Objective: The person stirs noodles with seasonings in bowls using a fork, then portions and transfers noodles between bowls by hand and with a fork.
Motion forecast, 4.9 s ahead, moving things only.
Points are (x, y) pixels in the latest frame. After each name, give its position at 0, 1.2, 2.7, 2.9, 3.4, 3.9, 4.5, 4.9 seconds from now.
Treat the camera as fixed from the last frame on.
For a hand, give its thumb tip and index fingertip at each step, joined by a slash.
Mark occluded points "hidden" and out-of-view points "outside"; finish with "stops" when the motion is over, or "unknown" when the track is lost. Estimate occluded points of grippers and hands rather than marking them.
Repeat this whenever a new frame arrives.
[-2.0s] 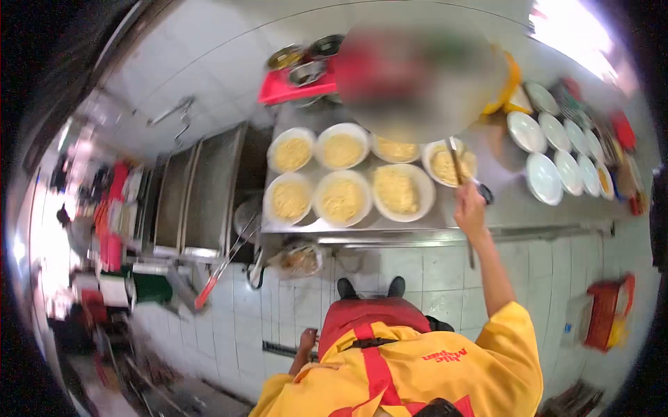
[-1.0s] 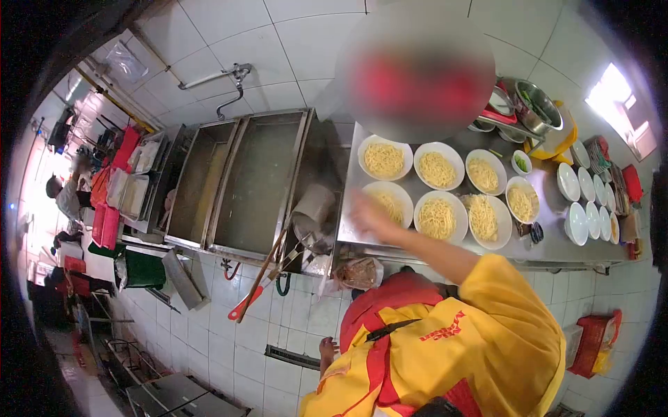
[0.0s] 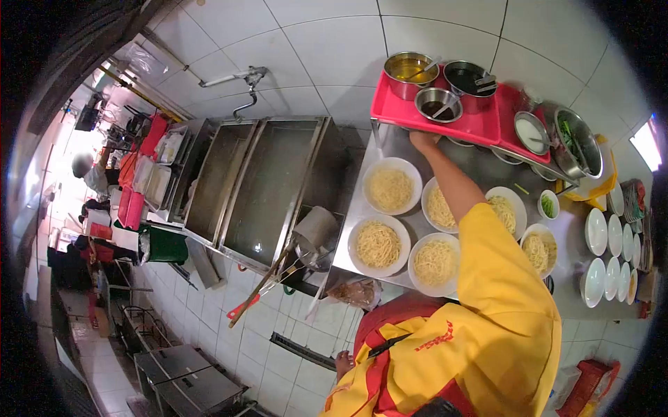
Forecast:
metal fork: hidden (419, 167) (426, 160) (408, 190) (422, 162) (408, 161) (414, 167) (423, 171)
left hand: (347, 351)/(349, 350) (338, 342)/(340, 342) stops
right hand: (412, 122)/(418, 112) (436, 176)/(433, 171) (442, 169)/(441, 165) (417, 186)/(417, 184) (432, 168)/(434, 166) (426, 157)/(425, 154) (424, 169)/(425, 167) (434, 179)/(432, 173)

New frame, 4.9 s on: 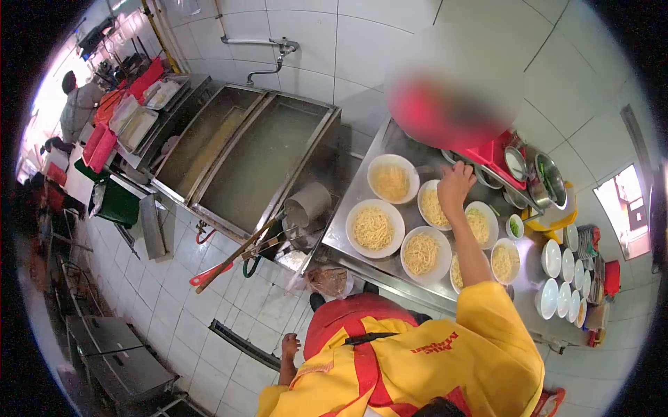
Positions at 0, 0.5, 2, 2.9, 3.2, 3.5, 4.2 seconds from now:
metal fork: (430, 170) (416, 177) (457, 206) (469, 207) (457, 208) (480, 206) (473, 199)
right hand: (438, 178)/(437, 174) (425, 176)/(423, 176) (465, 208)/(464, 205) (480, 213)/(478, 209) (466, 211)/(464, 206) (491, 216)/(490, 210) (484, 209)/(484, 204)

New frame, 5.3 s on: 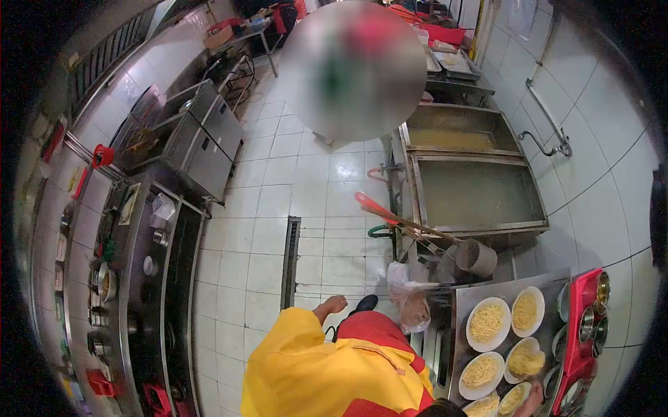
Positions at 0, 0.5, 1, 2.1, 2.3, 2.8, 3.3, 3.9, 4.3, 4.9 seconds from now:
metal fork: hidden hidden hidden outside (510, 410) (514, 416) outside outside (508, 409) (508, 410)
portion of yellow noodles: (511, 399) (511, 399) (511, 400) (519, 401) (517, 398) (521, 401) (523, 402) (531, 405) (516, 398) (517, 399)
left hand: (348, 302)/(345, 302) (354, 301)/(351, 300) (354, 303)/(354, 304) (361, 300)/(362, 301) (360, 301)/(361, 301) (362, 303)/(363, 302) stops
right hand: (538, 386)/(540, 385) (531, 389)/(530, 385) outside outside outside outside outside outside outside outside

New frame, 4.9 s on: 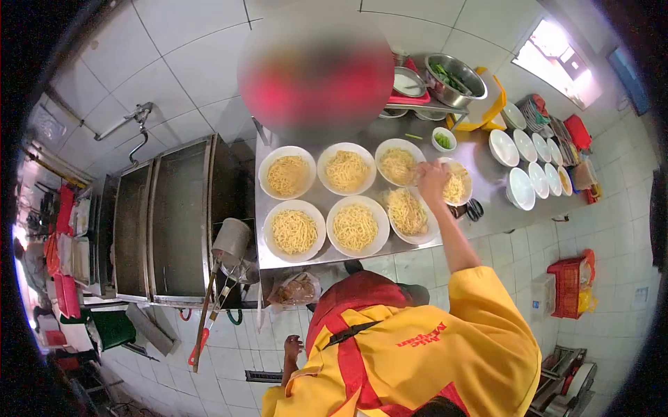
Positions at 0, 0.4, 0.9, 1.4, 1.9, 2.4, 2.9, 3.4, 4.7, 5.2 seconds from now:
metal fork: (413, 170) (437, 159) (434, 140) (413, 169) (446, 170) (456, 205) (433, 191) (449, 188) hidden (395, 186)
portion of yellow noodles: (398, 165) (399, 166) (405, 150) (396, 164) stops
left hand: (296, 334)/(297, 335) (289, 328)/(291, 328) (289, 330)/(290, 330) (290, 329)/(292, 329) (289, 331)/(292, 330) (277, 321)/(279, 322) (282, 329)/(284, 330) (286, 331)/(289, 331) (391, 256)/(391, 252) (410, 233)/(407, 227)
right hand: (430, 169)/(429, 165) (451, 164)/(450, 160) (443, 144)/(441, 141) (430, 171)/(427, 166) (462, 179)/(459, 172) (466, 208)/(465, 205) (451, 196)/(445, 190) (459, 189)/(452, 185) (405, 177)/(403, 175) (403, 183)/(402, 182)

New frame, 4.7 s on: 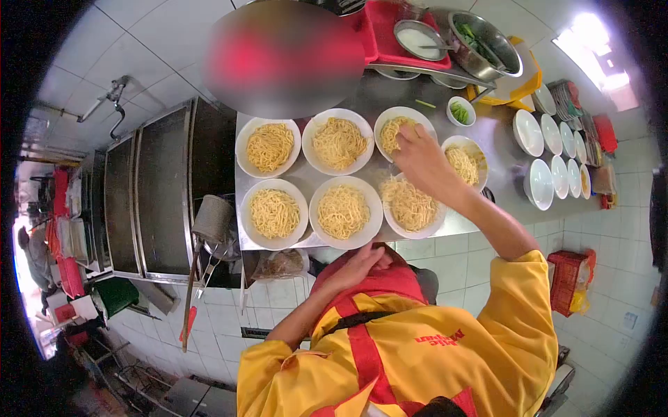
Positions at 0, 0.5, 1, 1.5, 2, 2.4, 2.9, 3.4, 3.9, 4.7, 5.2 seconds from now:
metal fork: hidden (395, 170) (446, 196) (442, 201) (459, 204) (465, 214) (431, 219) (459, 219) (460, 208) (452, 210) (441, 211)
portion of yellow noodles: (408, 203) (417, 197) (425, 200) (418, 209) (411, 225) (414, 226) (400, 224) (409, 236) (423, 226) (416, 229) (407, 228)
left hand: (380, 251)/(382, 243) (407, 225)/(405, 214) (389, 239)/(393, 230) (399, 234)/(400, 223) (365, 282)/(379, 270) (318, 293)/(330, 281) (287, 294)/(291, 291) (279, 302)/(282, 302) (291, 289)/(293, 287) (290, 295)/(292, 295) (285, 294)/(288, 293)
right hand: (407, 164)/(405, 161) (405, 167)/(404, 166) (465, 197)/(460, 194) (452, 202)/(451, 199) (476, 224)/(471, 217) (471, 225)/(470, 221) (446, 225)/(442, 217) (478, 236)/(473, 225) (473, 214)/(469, 210) (465, 213)/(463, 211) (451, 211)/(450, 207)

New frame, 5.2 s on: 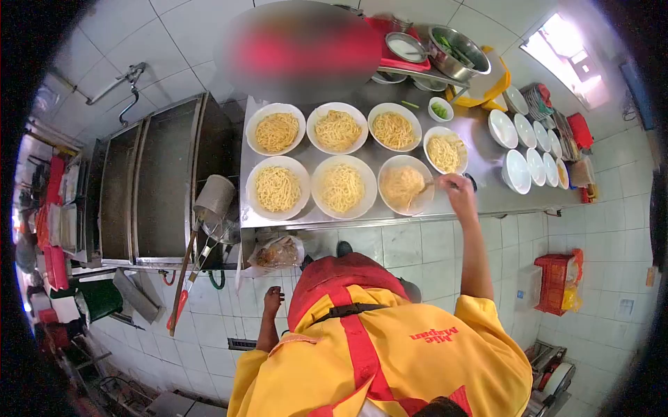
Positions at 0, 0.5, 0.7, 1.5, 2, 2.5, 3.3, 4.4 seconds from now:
metal fork: (429, 185) (442, 182) (440, 174) (433, 176) (439, 173) (409, 175) (352, 178) (374, 162)
portion of yellow noodles: (402, 185) (410, 184) (406, 186) (403, 190) (407, 185) (376, 203) stops
left hand: (278, 287)/(281, 287) (280, 293)/(283, 293) (281, 293)/(284, 293) (281, 293)/(284, 293) (279, 294)/(281, 295) (282, 295)/(284, 296) (280, 303)/(283, 304) (279, 303)/(281, 303)
right hand: (437, 183)/(436, 181) (464, 183)/(460, 180) (458, 181)/(455, 179) (449, 181)/(446, 179) (451, 178)/(450, 175) (406, 178)/(400, 172) (371, 175)/(368, 172) (398, 169)/(393, 163)

